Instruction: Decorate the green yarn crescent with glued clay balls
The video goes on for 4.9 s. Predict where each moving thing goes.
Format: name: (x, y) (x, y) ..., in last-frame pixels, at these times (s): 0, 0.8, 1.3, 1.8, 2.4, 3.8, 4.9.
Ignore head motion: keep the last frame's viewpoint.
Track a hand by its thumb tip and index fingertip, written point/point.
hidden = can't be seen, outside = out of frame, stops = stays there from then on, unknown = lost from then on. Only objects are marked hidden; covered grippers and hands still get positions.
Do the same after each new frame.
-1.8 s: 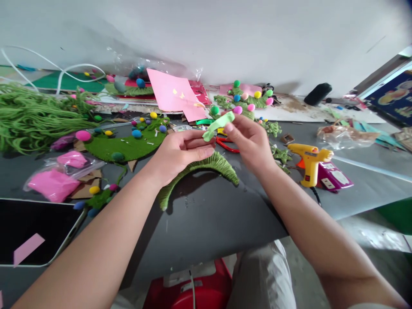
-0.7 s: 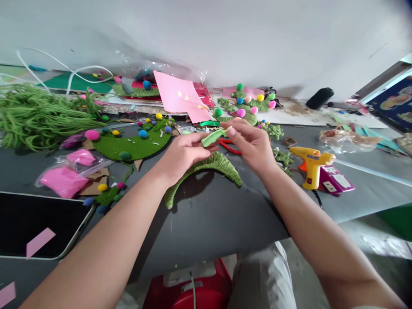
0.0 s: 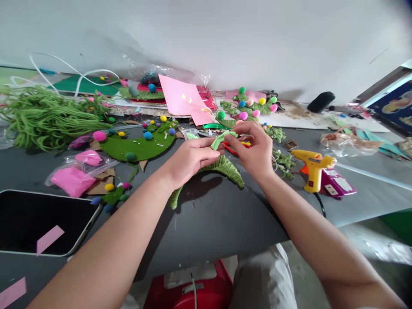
light green clay piece: (222, 138) (219, 143) (225, 144) (229, 142) (227, 140) (232, 135) (232, 137)
left hand: (223, 153)/(230, 143) (225, 138)/(226, 149) (216, 129)/(217, 135) (210, 133)/(209, 128) (213, 138)/(211, 129) (212, 139)/(210, 139) (213, 139)/(212, 140)
right hand: (225, 137)/(231, 135) (216, 153)/(210, 142) (218, 144)/(226, 146) (219, 146)/(227, 139) (226, 135)/(221, 143) (226, 136)/(226, 137) (229, 133)/(227, 139)

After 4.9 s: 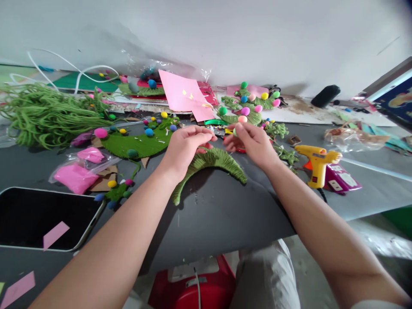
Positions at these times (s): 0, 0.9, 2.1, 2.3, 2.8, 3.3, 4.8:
light green clay piece: (235, 132) (235, 134) (236, 130) (232, 140) (235, 130) (229, 139) (231, 134)
right hand: (232, 128)/(229, 135) (226, 136)/(231, 135) (229, 134)/(228, 137) (222, 142)/(226, 145) (231, 130)/(227, 135) (224, 137)/(227, 142) (227, 135)/(231, 132)

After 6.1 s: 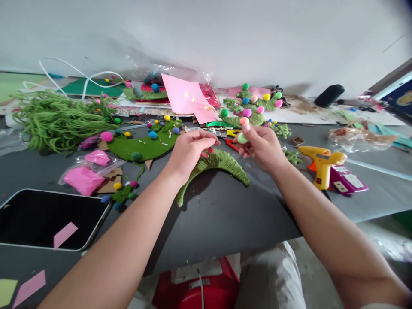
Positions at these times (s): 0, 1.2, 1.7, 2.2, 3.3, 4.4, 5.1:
light green clay piece: (243, 138) (238, 135) (244, 137) (241, 133) (238, 134) (234, 135) (238, 141)
right hand: (239, 128)/(235, 139) (235, 135)/(235, 133) (243, 123)/(235, 140) (241, 128)/(237, 133) (238, 131)/(235, 136) (234, 133)/(233, 137) (236, 129)/(232, 144)

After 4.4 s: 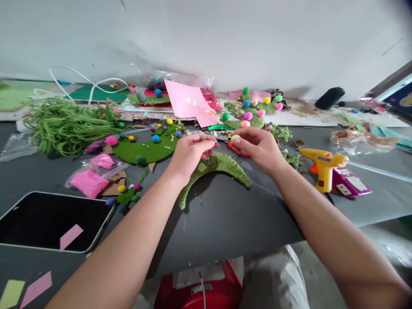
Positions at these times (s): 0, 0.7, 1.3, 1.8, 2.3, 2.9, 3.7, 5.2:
light green clay piece: (235, 138) (238, 144) (235, 135) (244, 140) (243, 139) (237, 134) (237, 135) (241, 141)
right hand: (235, 136)/(234, 140) (236, 133)/(233, 147) (236, 136)/(233, 134) (244, 126)/(235, 144) (243, 128)/(238, 143) (236, 135)/(234, 133) (238, 131)/(232, 136) (239, 127)/(235, 144)

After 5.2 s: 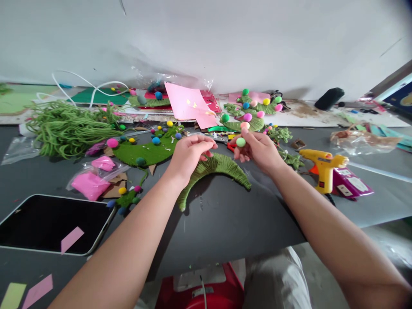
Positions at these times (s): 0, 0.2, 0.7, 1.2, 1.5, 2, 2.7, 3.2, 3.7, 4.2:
light green clay piece: (241, 142) (237, 142) (237, 137) (238, 138) (234, 141) (235, 140) (233, 144) (234, 150) (229, 153) (232, 146)
right hand: (239, 129)/(235, 145) (230, 141)/(235, 142) (233, 138)/(232, 136) (239, 131)/(233, 141) (228, 147)/(231, 139) (233, 140)/(229, 141) (230, 146)/(230, 142) (231, 142)/(227, 152) (223, 154)/(227, 155) (228, 149)/(226, 146)

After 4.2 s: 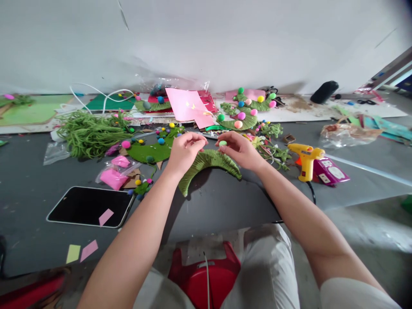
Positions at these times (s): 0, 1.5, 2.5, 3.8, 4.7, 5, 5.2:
left hand: (207, 140)/(206, 142) (203, 140)/(203, 141) (204, 140)/(203, 141) (204, 140)/(205, 141) (211, 142)/(214, 144) (210, 137)/(217, 143) (219, 143)/(222, 145)
right hand: (218, 147)/(218, 144) (223, 142)/(223, 138) (219, 146)/(221, 147) (226, 134)/(222, 148) (216, 150)/(219, 143) stops

